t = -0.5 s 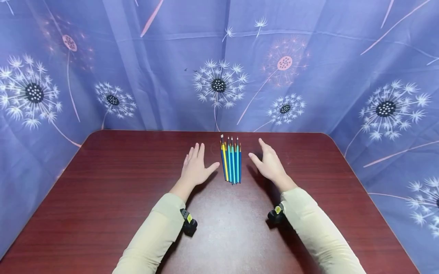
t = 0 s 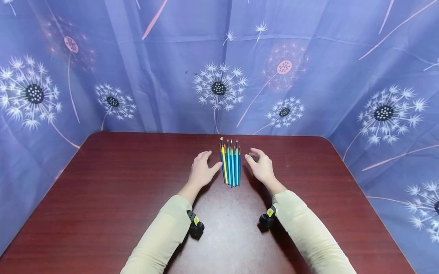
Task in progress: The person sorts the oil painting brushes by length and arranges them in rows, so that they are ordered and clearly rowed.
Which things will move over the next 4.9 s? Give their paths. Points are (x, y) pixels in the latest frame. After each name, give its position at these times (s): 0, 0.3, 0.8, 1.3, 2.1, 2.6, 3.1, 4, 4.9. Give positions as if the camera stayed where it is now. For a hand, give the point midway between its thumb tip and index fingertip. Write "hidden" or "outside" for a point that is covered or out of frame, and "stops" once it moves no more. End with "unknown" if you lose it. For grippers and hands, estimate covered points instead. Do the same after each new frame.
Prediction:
short dark blue paintbrush: (240, 166) (240, 166) (240, 166) (240, 166) (242, 161) (244, 161) (246, 159) (256, 154) (267, 155)
left hand: (218, 157) (220, 156) (224, 156) (226, 159) stops
right hand: (251, 152) (245, 155) (245, 156) (242, 159) (244, 161) (246, 161) (248, 159) (259, 155) (269, 151)

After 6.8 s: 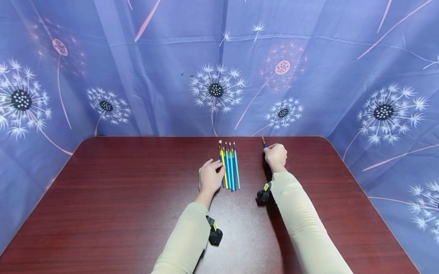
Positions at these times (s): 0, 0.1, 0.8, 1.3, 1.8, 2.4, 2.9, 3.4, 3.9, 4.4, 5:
long mint green paintbrush: (237, 165) (237, 165) (237, 165) (237, 165) (237, 165) (237, 165) (238, 165) (240, 164) (241, 164) (245, 163) (254, 164)
right hand: (269, 150) (269, 150) (268, 146) (266, 144) (252, 148) (240, 154) (240, 156) (241, 156) (242, 156) (248, 155) (254, 156)

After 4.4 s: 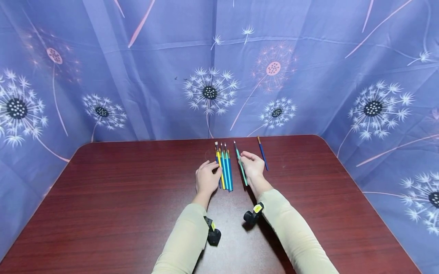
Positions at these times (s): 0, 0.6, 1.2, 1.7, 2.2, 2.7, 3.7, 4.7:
long mint green paintbrush: (241, 163) (249, 164) (258, 167) (265, 170) (273, 173) (276, 178) (276, 197) (277, 201)
right hand: (244, 155) (250, 156) (259, 158) (263, 159) (271, 161) (275, 168) (276, 186) (275, 189)

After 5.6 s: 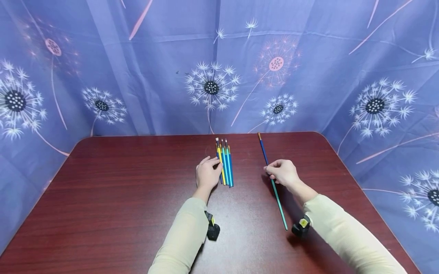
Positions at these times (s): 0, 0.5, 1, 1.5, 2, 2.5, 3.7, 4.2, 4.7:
short dark blue paintbrush: (232, 167) (232, 167) (232, 167) (232, 167) (232, 166) (234, 167) (239, 164) (242, 162) (249, 161)
right hand: (269, 169) (255, 163) (245, 159) (238, 155) (234, 155) (234, 157) (240, 154) (244, 153) (248, 153)

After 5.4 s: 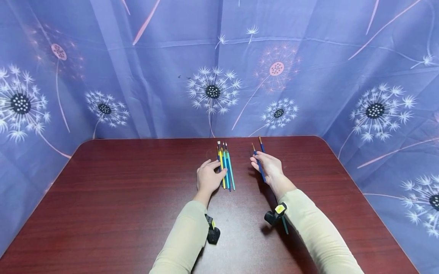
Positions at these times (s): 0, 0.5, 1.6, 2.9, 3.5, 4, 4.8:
short dark blue paintbrush: (259, 163) (268, 161) (272, 150) (267, 153) stops
right hand: (259, 154) (268, 152) (273, 144) (270, 147) (269, 147) (270, 148) (274, 145)

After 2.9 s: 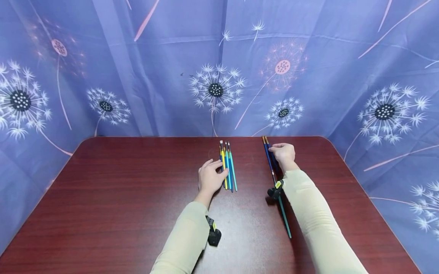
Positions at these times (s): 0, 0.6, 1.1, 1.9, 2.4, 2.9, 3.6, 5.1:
right hand: (273, 148) (273, 148) (274, 148) (278, 146) (273, 147) (261, 148) (246, 152) (235, 159)

